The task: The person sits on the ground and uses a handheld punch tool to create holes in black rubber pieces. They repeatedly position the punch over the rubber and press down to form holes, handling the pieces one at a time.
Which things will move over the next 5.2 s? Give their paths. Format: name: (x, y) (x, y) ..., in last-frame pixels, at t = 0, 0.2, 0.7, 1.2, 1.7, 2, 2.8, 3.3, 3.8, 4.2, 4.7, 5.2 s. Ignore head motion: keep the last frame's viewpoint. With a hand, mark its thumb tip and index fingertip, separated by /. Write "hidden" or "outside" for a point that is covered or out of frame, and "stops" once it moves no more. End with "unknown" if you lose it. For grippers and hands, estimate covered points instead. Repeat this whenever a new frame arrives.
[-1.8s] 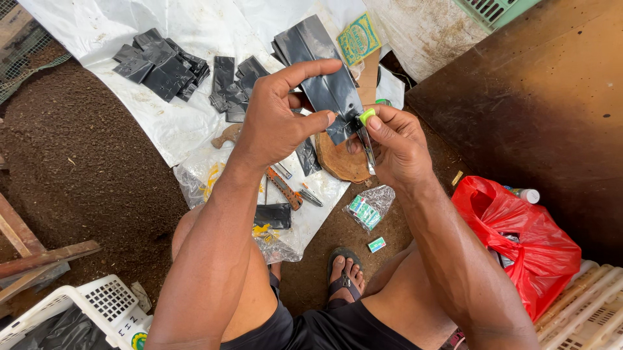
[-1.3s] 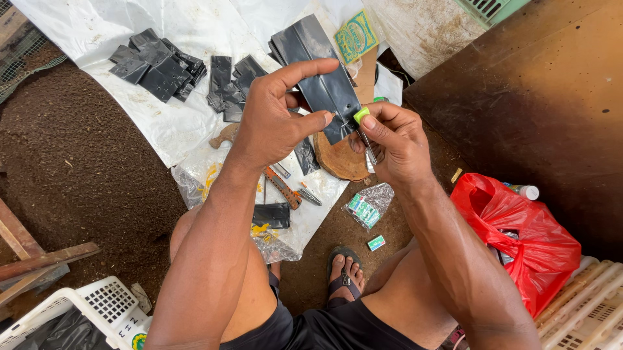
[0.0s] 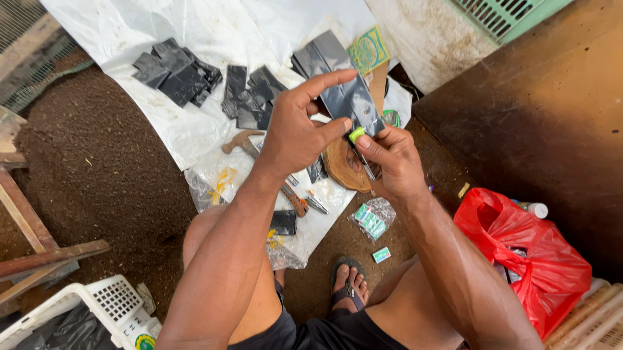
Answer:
stack of black plastic pieces: (339, 86) (338, 86) (340, 100) (343, 109) (342, 104) (324, 92) (323, 82) (337, 85) (332, 87) (338, 88) stops
green-tipped metal stapler: (361, 149) (365, 149) (402, 128) (406, 134) (416, 132) (382, 138) (370, 143) (370, 144) (382, 138) (372, 144) stops
left hand: (348, 123)/(355, 73) (334, 117)/(354, 70) (329, 87)/(343, 101) (335, 97)/(346, 103) (352, 118)/(352, 95) (337, 109)/(330, 75) (338, 103)/(331, 79) (352, 114)/(347, 81) (343, 106)/(338, 74) (351, 113)/(347, 82) stops
right hand: (361, 140)/(353, 135) (371, 141)/(353, 132) (358, 138)/(375, 126) (375, 125)/(378, 121) (385, 128)/(383, 132) (404, 130)/(374, 122) (382, 128)/(362, 125) (378, 128)/(360, 126) (396, 121)/(368, 121) (381, 129)/(363, 122) stops

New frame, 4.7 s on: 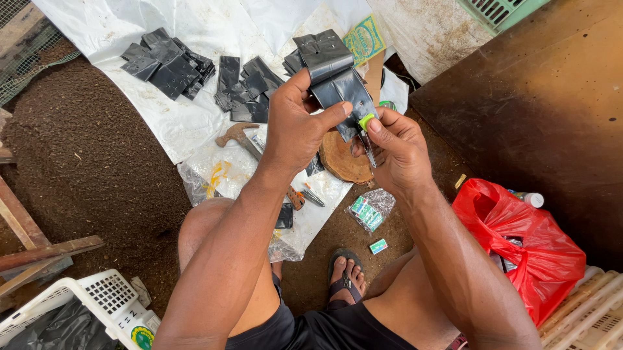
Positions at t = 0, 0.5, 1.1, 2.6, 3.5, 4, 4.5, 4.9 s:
stack of black plastic pieces: (334, 82) (333, 83) (331, 84) (330, 82) (336, 95) (340, 96) (333, 94) (312, 79)
green-tipped metal stapler: (367, 136) (368, 135) (375, 130) (361, 140) (399, 126) (412, 121) (406, 123) (363, 143)
left hand: (351, 105)/(344, 71) (348, 107)/(343, 73) (347, 108)/(342, 74) (343, 105)/(339, 82) (337, 91)/(345, 92) (334, 88)/(343, 101) (345, 105)/(342, 83) (329, 96)/(321, 71)
right hand: (373, 121)/(360, 119) (374, 120)/(362, 117) (381, 113)/(366, 112) (365, 127)/(352, 125) (370, 115)/(376, 114) (378, 109)/(387, 128) (371, 121)/(373, 125) (375, 126)/(352, 125)

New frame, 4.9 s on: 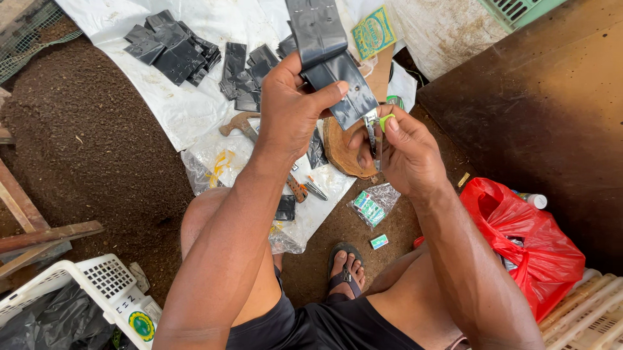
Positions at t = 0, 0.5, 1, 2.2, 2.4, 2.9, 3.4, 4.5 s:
stack of black plastic pieces: (329, 66) (349, 74) (350, 76) (348, 80) (343, 74) (340, 92) hidden (231, 50)
green-tipped metal stapler: (378, 136) (383, 138) (383, 138) (393, 130) (397, 125) (376, 111) (348, 148) (268, 134)
left hand: (345, 85)/(338, 58) (363, 99)/(359, 68) (364, 100)/(360, 67) (362, 104)/(358, 74) (359, 97)/(354, 67) (326, 76)/(318, 64) unknown
right hand: (392, 118)/(367, 117) (389, 120)/(368, 115) (384, 119)/(371, 120) (392, 113)/(381, 115) (403, 112)/(384, 109) (386, 102)/(377, 100) (365, 160)/(376, 145) (290, 143)/(296, 134)

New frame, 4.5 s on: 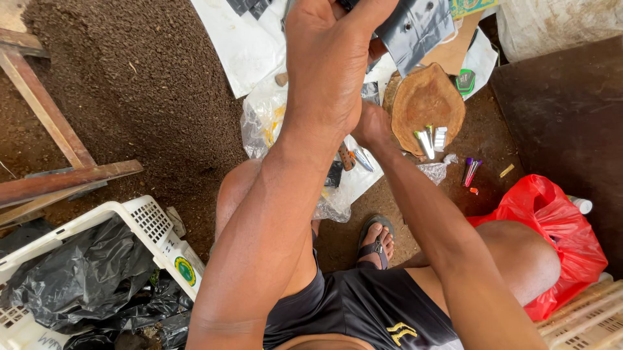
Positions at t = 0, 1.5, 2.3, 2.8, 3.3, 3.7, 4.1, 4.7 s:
stack of black plastic pieces: (409, 27) (537, 79) (563, 97) (557, 97) (559, 103) (556, 110) (556, 97) (558, 102)
blue-tipped metal stapler: hidden (586, 173) (616, 198) (612, 198) (614, 198) (599, 190) (589, 197) (566, 191)
left hand: outside/(385, 5) (540, 129)/(548, 72) (553, 146)/(578, 90) (545, 147)/(569, 94) (549, 151)/(574, 98) (549, 156)/(571, 104) (557, 148)/(572, 98) (558, 150)/(573, 102)
right hand: (345, 118)/(352, 109) (511, 167)/(541, 149) (592, 188)/(541, 147) (584, 186)/(544, 153) (581, 187)/(546, 158) (570, 176)/(543, 161) (564, 183)/(529, 159) (541, 177)/(516, 156)

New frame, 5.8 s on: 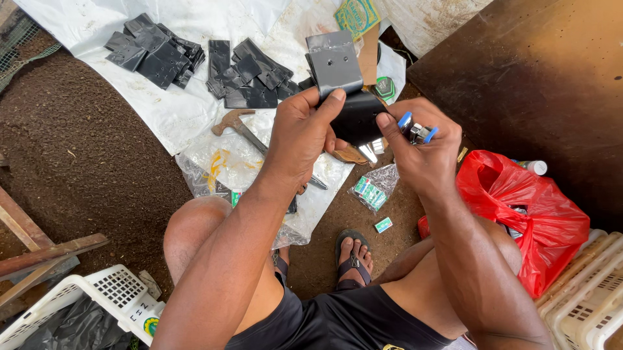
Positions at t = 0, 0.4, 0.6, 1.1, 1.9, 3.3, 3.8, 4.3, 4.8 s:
stack of black plastic pieces: (344, 91) (346, 94) (335, 84) (319, 73) (334, 82) (334, 85) (337, 87) (329, 79) (336, 85)
blue-tipped metal stapler: (417, 130) (427, 121) (411, 127) (370, 142) (372, 149) (385, 140) (383, 139) (373, 150) (363, 153)
left hand: (340, 92)/(352, 99) (349, 98)/(355, 96) (350, 103)/(348, 83) (340, 100)/(332, 68) (351, 109)/(346, 81) (349, 111)/(345, 84) (353, 115)/(349, 88) (348, 107)/(341, 79) (353, 109)/(348, 86)
right hand: (380, 119)/(385, 119) (387, 122)/(389, 127) (386, 127)/(379, 124) (389, 131)/(364, 127) (383, 139)/(363, 132) (397, 129)/(377, 124) (389, 128)/(377, 129) (385, 138)/(363, 136) (370, 143)/(357, 143)

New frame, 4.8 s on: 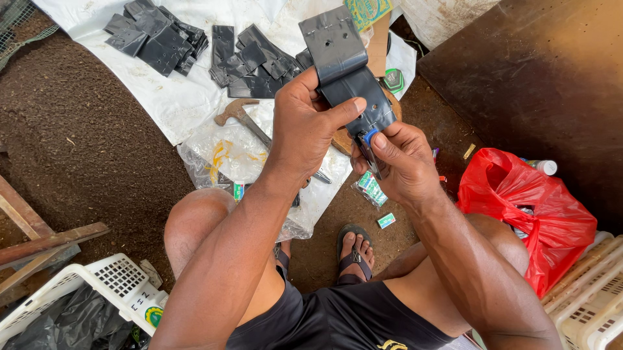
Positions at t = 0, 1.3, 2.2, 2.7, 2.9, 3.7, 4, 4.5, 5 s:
stack of black plastic pieces: (345, 76) (351, 84) (343, 77) (329, 70) (339, 74) (343, 79) (346, 79) (342, 79) (340, 78)
blue-tipped metal stapler: (370, 148) (426, 118) (410, 123) (376, 146) (376, 146) (375, 146) (374, 144) (388, 138) (387, 138)
left hand: (361, 102)/(356, 78) (339, 76)/(357, 97) (353, 92)/(354, 74) (344, 87)/(340, 64) (352, 93)/(350, 72) (357, 99)/(353, 76) stops
right hand: (378, 138)/(363, 137) (383, 118)/(393, 116) (392, 125)/(385, 117) (387, 135)/(369, 127) (386, 136)/(365, 124) (380, 139)/(366, 129) (375, 137)/(368, 132) (397, 129)/(381, 122) (395, 131)/(380, 124)

